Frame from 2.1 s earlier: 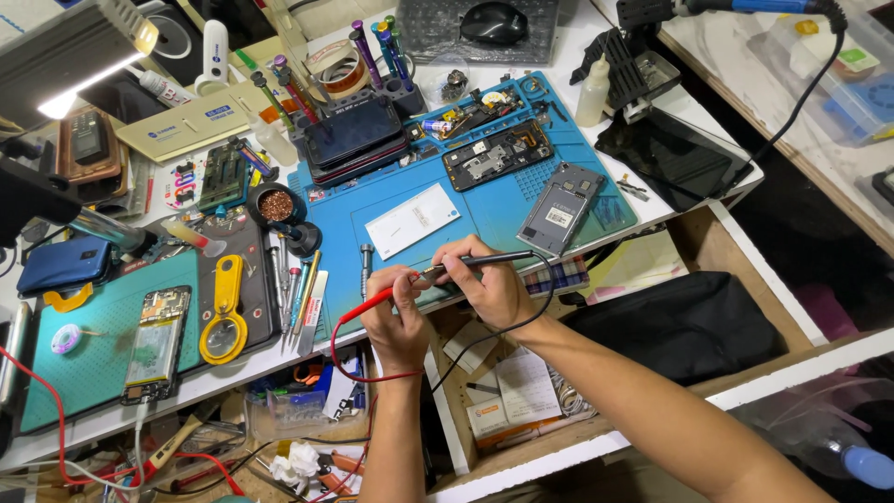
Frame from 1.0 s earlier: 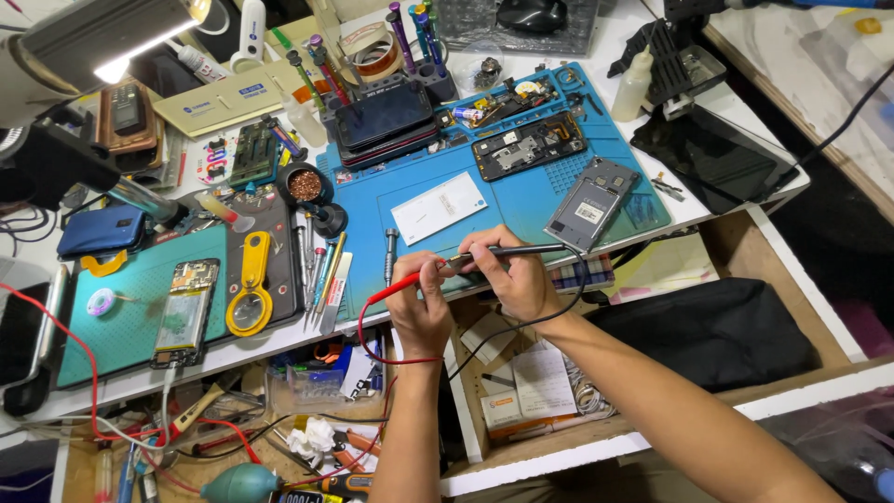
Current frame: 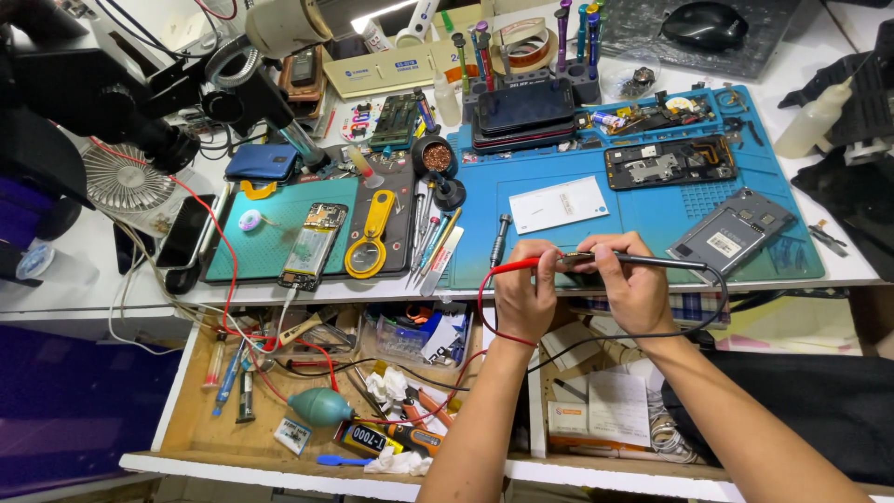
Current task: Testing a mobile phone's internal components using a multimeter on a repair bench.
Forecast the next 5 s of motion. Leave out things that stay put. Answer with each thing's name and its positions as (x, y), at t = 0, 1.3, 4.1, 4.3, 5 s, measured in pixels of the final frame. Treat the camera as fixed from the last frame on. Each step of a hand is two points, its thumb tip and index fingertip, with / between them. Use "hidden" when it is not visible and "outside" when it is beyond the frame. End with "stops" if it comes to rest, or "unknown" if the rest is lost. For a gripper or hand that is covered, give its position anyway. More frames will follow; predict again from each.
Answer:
red multimeter probe: (525, 263) (519, 267) hidden hidden (591, 249)
black multimeter probe: (647, 260) (640, 262) hidden hidden (732, 258)
small dark phone battery: (578, 260) (579, 260) hidden hidden (656, 252)

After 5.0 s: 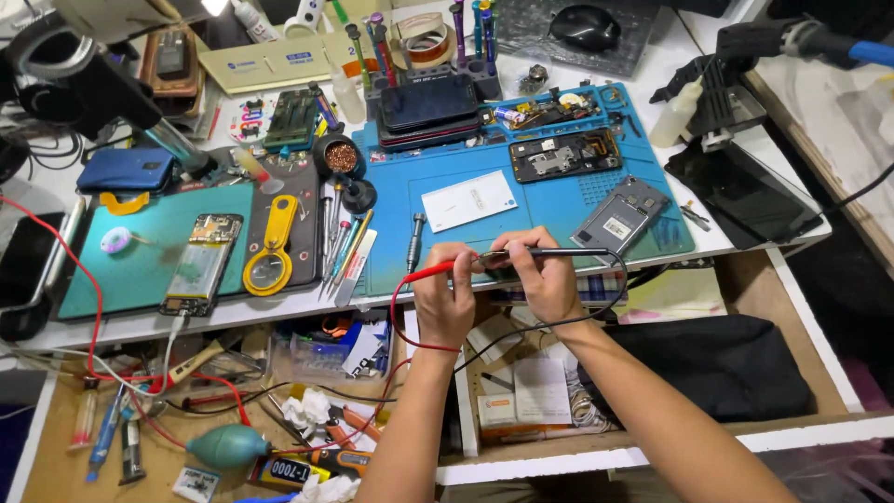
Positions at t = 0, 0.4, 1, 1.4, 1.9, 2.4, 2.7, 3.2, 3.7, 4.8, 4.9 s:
red multimeter probe: (439, 268) (404, 283) (394, 288) stops
black multimeter probe: (556, 251) (516, 257) (502, 258) stops
small dark phone battery: (496, 258) (458, 270) (447, 274) stops
left hand: (470, 251)/(474, 263) (434, 266)/(438, 275) (420, 268)/(426, 276) stops
right hand: (508, 241)/(505, 252) (469, 250)/(467, 261) (455, 252)/(455, 262) (456, 254)/(456, 263) (457, 254)/(457, 264) (462, 253)/(461, 264) stops

